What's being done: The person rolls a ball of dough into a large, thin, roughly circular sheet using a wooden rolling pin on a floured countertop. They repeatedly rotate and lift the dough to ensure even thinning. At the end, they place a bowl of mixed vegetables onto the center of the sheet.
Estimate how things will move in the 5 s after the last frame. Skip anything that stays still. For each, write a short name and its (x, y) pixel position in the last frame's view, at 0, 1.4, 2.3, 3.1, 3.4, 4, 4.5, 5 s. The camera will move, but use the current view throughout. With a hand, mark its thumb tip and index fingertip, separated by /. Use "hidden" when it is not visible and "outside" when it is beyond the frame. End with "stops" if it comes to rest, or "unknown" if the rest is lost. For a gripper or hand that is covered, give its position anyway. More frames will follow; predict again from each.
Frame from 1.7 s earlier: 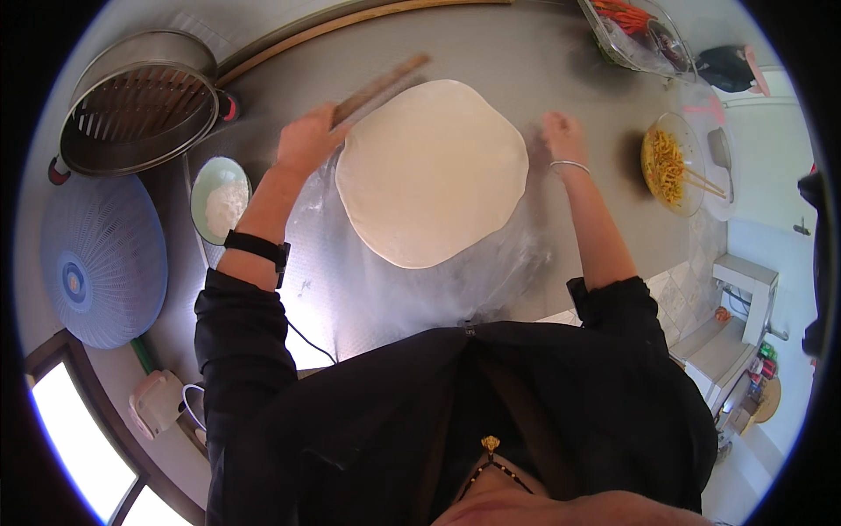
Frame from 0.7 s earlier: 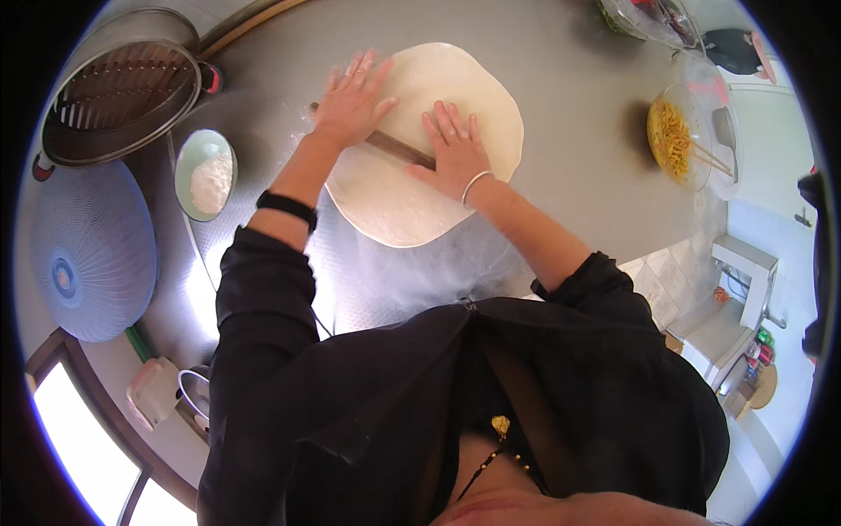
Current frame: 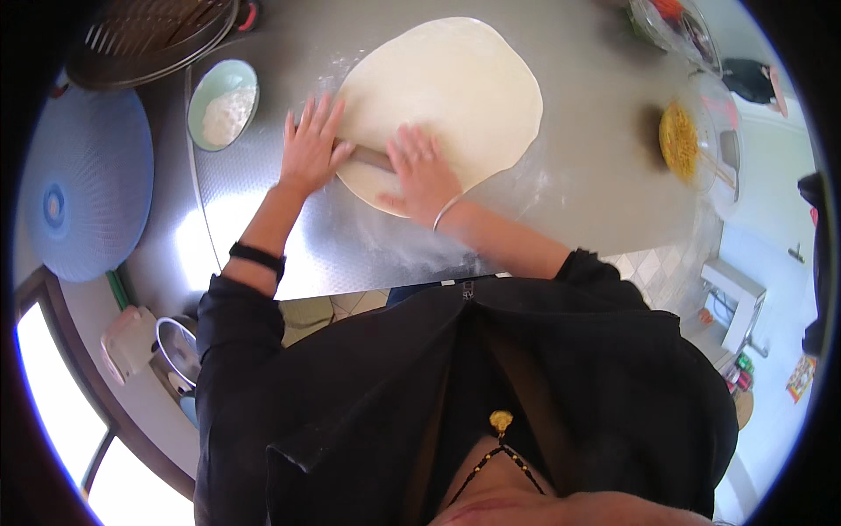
short dark wooden rolling pin: (367, 156) (422, 194) (417, 242) (287, 218) (282, 212) (272, 199) (412, 58) (397, 113)
flat round dough sheet: (438, 113) (438, 113) (438, 113) (447, 141) (420, 124) (402, 126) stops
left hand: (347, 147)/(338, 106) (384, 199)/(343, 177) (389, 294)/(383, 282) (373, 177)/(360, 180) (314, 87)/(304, 87) (278, 222)/(264, 204) (385, 49)/(376, 17) (360, 108)/(346, 67)
right hand: (381, 195)/(393, 140) (426, 163)/(412, 115) (542, 202)/(545, 157) (516, 90)/(516, 92) (518, 133)/(512, 137) (520, 67)/(533, 56) (447, 58)/(469, 25) (427, 107)/(447, 65)

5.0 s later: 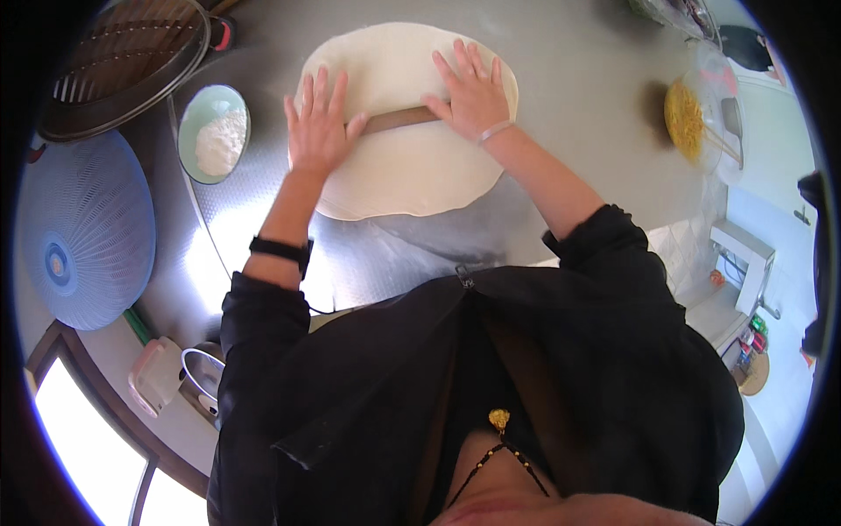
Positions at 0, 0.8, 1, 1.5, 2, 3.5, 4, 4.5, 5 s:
short dark wooden rolling pin: (398, 118) (422, 236) (424, 250) (426, 93) (403, 40) (257, 265) (257, 265) (253, 259) (447, 126)
flat round dough sheet: (405, 122) (405, 122) (405, 122) (405, 122) (405, 122) (404, 127) (443, 129) (430, 143) (440, 149)
left hand: (358, 116)/(338, 76) (398, 270)/(375, 242) (394, 277)/(384, 257) (363, 111)/(354, 84) (355, 44)/(334, 19) (294, 259)/(273, 253) (406, 215)/(404, 226) (274, 273)/(251, 273) (386, 152)/(385, 126)
right hand: (428, 108)/(444, 61) (460, 251)/(457, 203) (476, 276)/(469, 237) (457, 104)/(475, 66) (444, 28)/outside (493, 66)/(494, 65) (533, 160)/(530, 160) (560, 113)/(551, 111) (477, 114)/(482, 74)

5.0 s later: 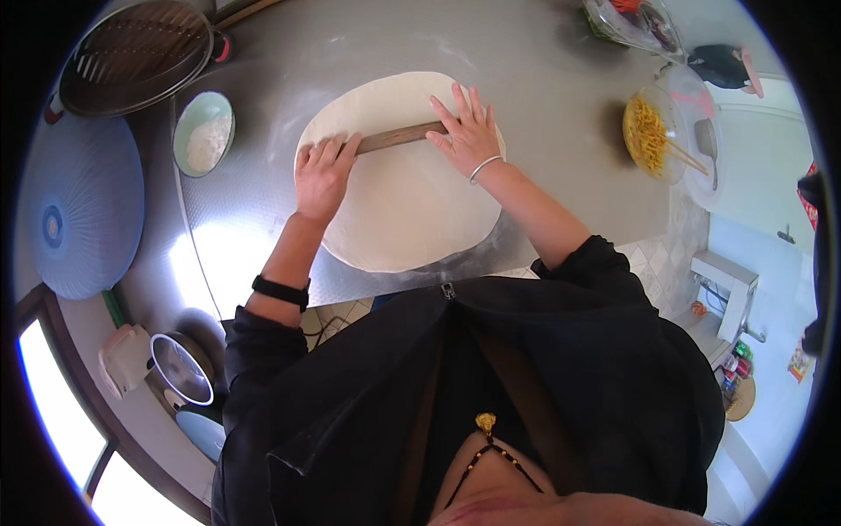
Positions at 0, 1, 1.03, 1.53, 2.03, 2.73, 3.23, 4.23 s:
short dark wooden rolling pin: (394, 138) (388, 84) (386, 89) (309, 135) (299, 107) (323, 191) (346, 269) (243, 239)
left hand: (345, 163)/(345, 139) (344, 100)/(337, 76) (342, 114)/(337, 91) (262, 156)/(255, 146) (280, 130)/(258, 112) (311, 173)/(284, 147) (339, 267)/(318, 238) (312, 219)/(306, 219)
right hand: (430, 131)/(436, 95) (435, 63)/(451, 35) (435, 79)/(449, 47) (330, 80)/(327, 51) (318, 59)/(321, 30) (363, 169)/(363, 122) (391, 275)/(380, 229) (440, 119)/(455, 118)

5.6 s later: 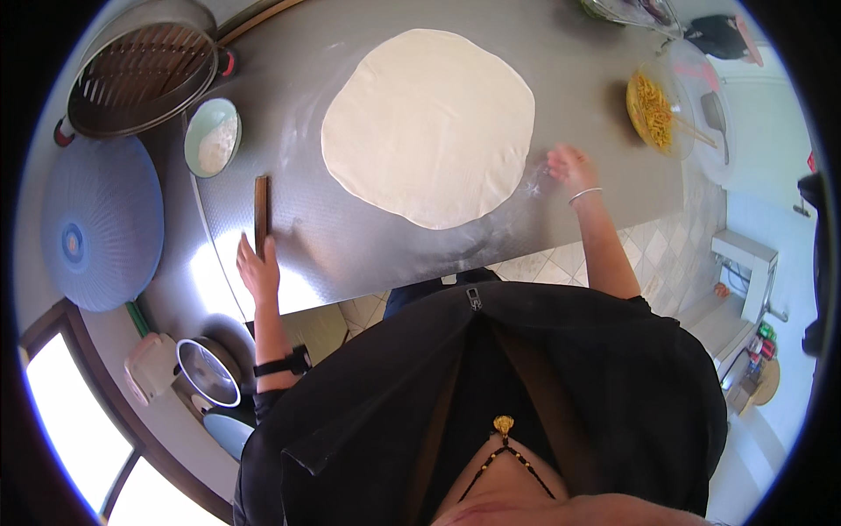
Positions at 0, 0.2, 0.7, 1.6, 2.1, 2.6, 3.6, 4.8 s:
short dark wooden rolling pin: (261, 233) (269, 244) (343, 166) (374, 117) (391, 175) (411, 255) (398, 76) (451, 190)
left hand: (273, 241)/(251, 234) (277, 278)/(260, 270) (323, 210)/(314, 193) (353, 101)/(331, 72) (359, 166)/(337, 134) (363, 268)/(356, 246) (359, 101)/(342, 73) (393, 164)/(365, 133)
right hand: (557, 145)/(552, 149) (549, 188)/(546, 192) (559, 245)/(557, 239) (408, 101)/(425, 63) (424, 167)/(432, 122) (449, 257)/(441, 223) (432, 72)/(433, 42) (460, 140)/(469, 95)

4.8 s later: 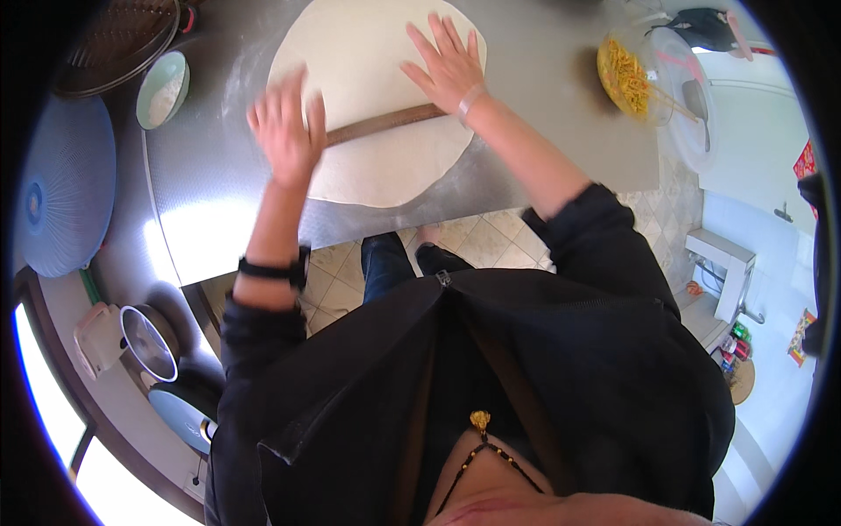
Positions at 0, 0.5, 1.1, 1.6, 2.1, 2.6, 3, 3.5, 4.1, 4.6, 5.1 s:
short dark wooden rolling pin: (381, 124) (402, 211) (201, 187) (194, 134) (194, 134) (194, 134) (195, 160) (281, 42) (262, 97) (302, 202) outside
flat round dough sheet: (377, 96) (377, 96) (380, 99) (389, 103) (367, 98) (352, 92) (359, 85) (353, 97) stops
left hand: (328, 107)/(300, 73) (374, 231)/(355, 196) (219, 228)/(202, 218) (321, 168)/(312, 170) (247, 73)/(244, 74) (229, 65)/(227, 70) (223, 207)/(206, 198) (273, 56)/(264, 34) (254, 102)/(229, 80) (299, 245)/(281, 220) (311, 45)/(308, 27)
right hand: (404, 86)/(418, 42) (432, 223)/(435, 170) (458, 38)/(479, 39) (473, 45)/(476, 50) (478, 113)/(471, 124) (464, 26)/(467, 33) (473, 49)/(476, 53) (332, 33)/outside (319, 66)/(323, 27) (382, 216)/(371, 171) (415, 24)/outside

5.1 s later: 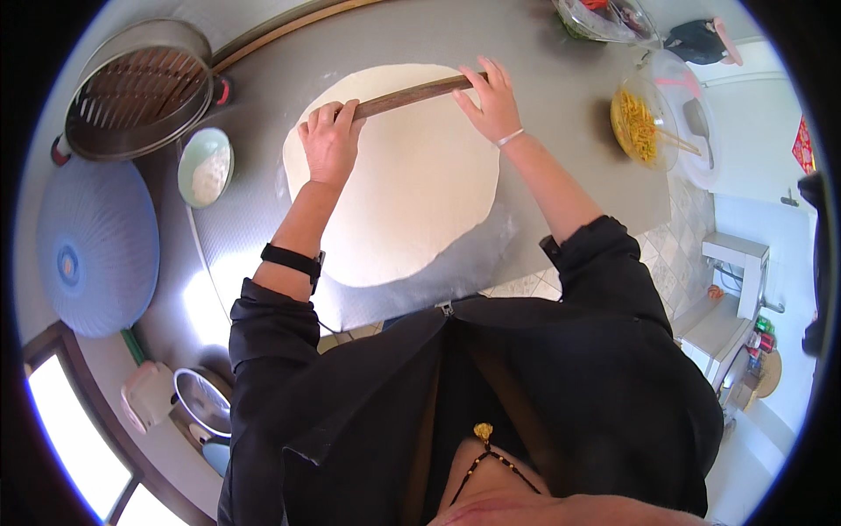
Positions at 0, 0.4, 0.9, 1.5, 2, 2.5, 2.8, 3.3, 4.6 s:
short dark wooden rolling pin: (398, 99) (385, 60) (426, 91) (492, 151) (497, 206) (457, 249) (447, 263) (468, 298) (408, 341)
left hand: (360, 129)/(355, 111) (353, 64)/(330, 44) (395, 115)/(375, 79) (428, 164)/(401, 132) (397, 233)/(399, 214) (418, 273)/(387, 239) (408, 259)/(379, 228) (416, 304)/(423, 283) (358, 312)/(358, 295)
right hand: (454, 105)/(461, 77) (421, 36)/(432, 15) (445, 65)/(452, 36) (486, 130)/(486, 99) (487, 170)/(489, 148) (479, 235)/(475, 193) (457, 208)/(457, 169) (506, 276)/(504, 245) (445, 308)/(429, 295)

